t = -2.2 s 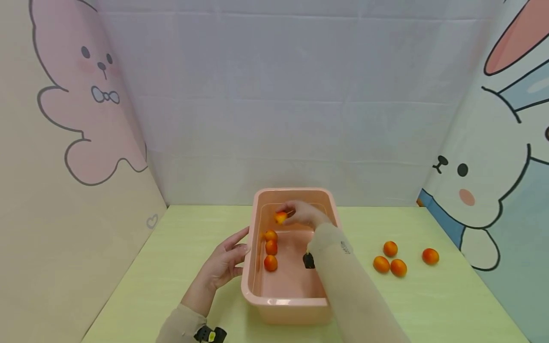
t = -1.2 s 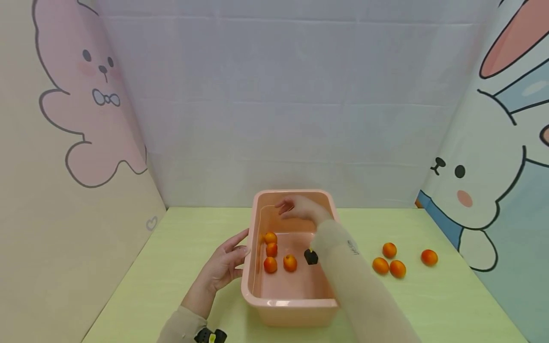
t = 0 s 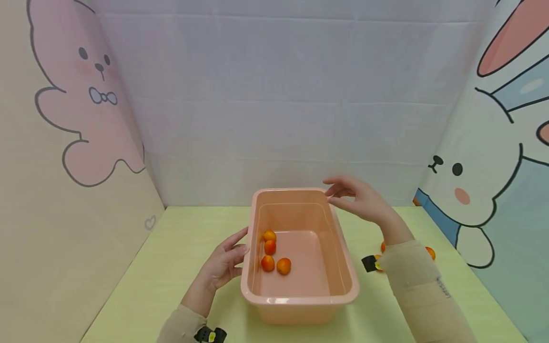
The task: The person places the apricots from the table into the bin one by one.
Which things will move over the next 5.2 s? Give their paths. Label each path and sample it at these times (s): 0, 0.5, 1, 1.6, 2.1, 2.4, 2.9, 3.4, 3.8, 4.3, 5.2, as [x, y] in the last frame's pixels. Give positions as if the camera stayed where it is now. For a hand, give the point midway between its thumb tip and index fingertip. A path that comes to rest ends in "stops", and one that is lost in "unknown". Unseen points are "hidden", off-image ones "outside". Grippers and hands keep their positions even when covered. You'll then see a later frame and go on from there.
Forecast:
red-orange apricot: [431, 253] [431, 253] [431, 253] [431, 253] [431, 253] [428, 254] [428, 254] [431, 251] [422, 235] [389, 225] [318, 169]
right hand: [325, 192] [356, 216] [387, 234] [417, 239] [431, 247] [430, 247] [428, 249] [432, 246] [421, 231] [386, 222] [315, 171]

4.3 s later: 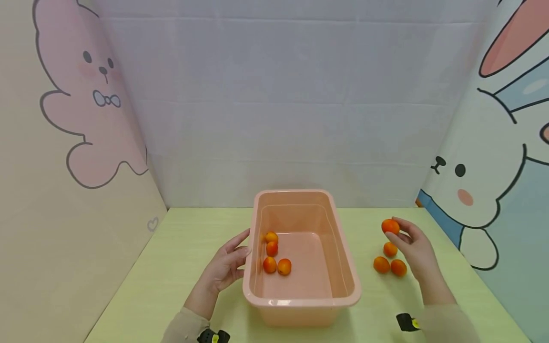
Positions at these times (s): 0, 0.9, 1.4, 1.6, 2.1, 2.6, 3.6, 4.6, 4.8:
red-orange apricot: [390, 227] [319, 171] [284, 179] [279, 186] [282, 202] [279, 220] [290, 235] stops
right hand: [389, 224] [316, 172] [281, 179] [276, 185] [279, 203] [276, 221] [280, 210] [331, 198] [346, 208]

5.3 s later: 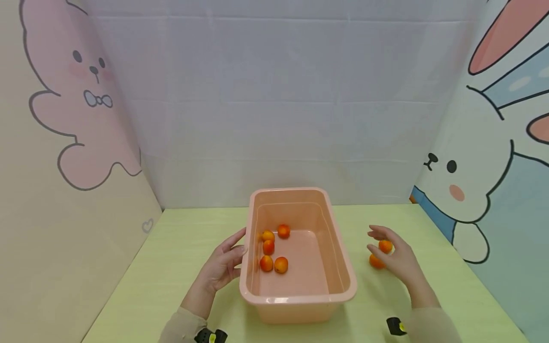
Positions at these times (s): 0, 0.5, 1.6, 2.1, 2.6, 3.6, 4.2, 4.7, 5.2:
orange apricot: [394, 263] [394, 263] [394, 263] [397, 264] [396, 245] [350, 183] [309, 169] [280, 184] [274, 197]
right hand: [368, 236] [393, 242] [391, 259] [394, 262] [391, 243] [348, 184] [306, 171] [278, 185] [273, 199]

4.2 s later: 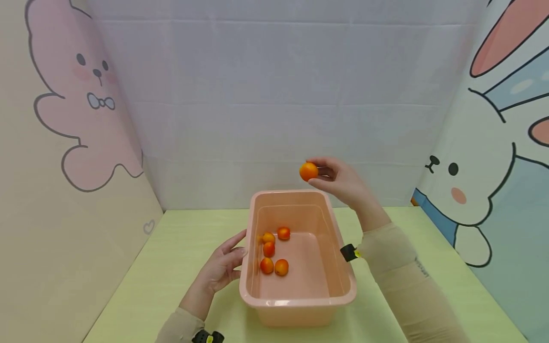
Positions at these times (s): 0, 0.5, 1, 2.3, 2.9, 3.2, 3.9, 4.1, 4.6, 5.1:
orange apricot: [309, 171] [280, 186] [275, 199] [318, 273] stops
right hand: [306, 173] [278, 187] [273, 201] [277, 223] [284, 196] [303, 189] [356, 214] [365, 225] [375, 244] [376, 255]

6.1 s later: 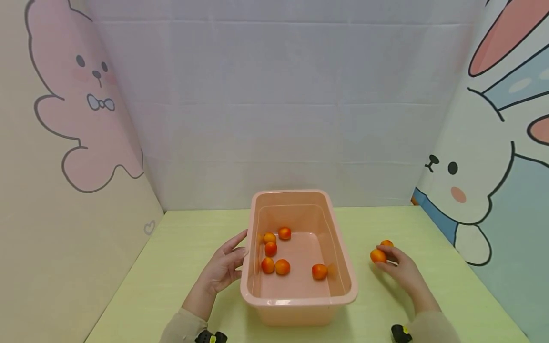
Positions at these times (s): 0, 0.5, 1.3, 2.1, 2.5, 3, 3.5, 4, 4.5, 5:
orange apricot: [378, 256] [370, 228] [340, 172] [284, 177] [272, 192] [277, 210] [280, 223] [288, 295] stops
right hand: [375, 254] [367, 226] [337, 170] [282, 176] [271, 192] [275, 211] [278, 223] [278, 204] [297, 186] [334, 194]

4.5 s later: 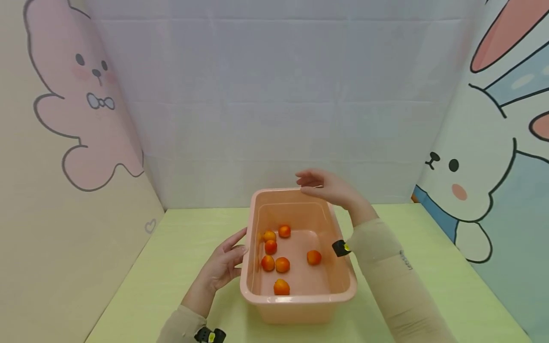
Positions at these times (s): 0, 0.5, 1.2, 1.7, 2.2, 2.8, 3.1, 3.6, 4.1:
orange apricot: [386, 246] [386, 246] [386, 246] [386, 246] [386, 246] [386, 245] [387, 244] [384, 227] [366, 191]
right hand: [297, 184] [335, 192] [369, 231] [387, 231] [387, 238] [384, 241] [385, 242] [381, 224] [364, 189]

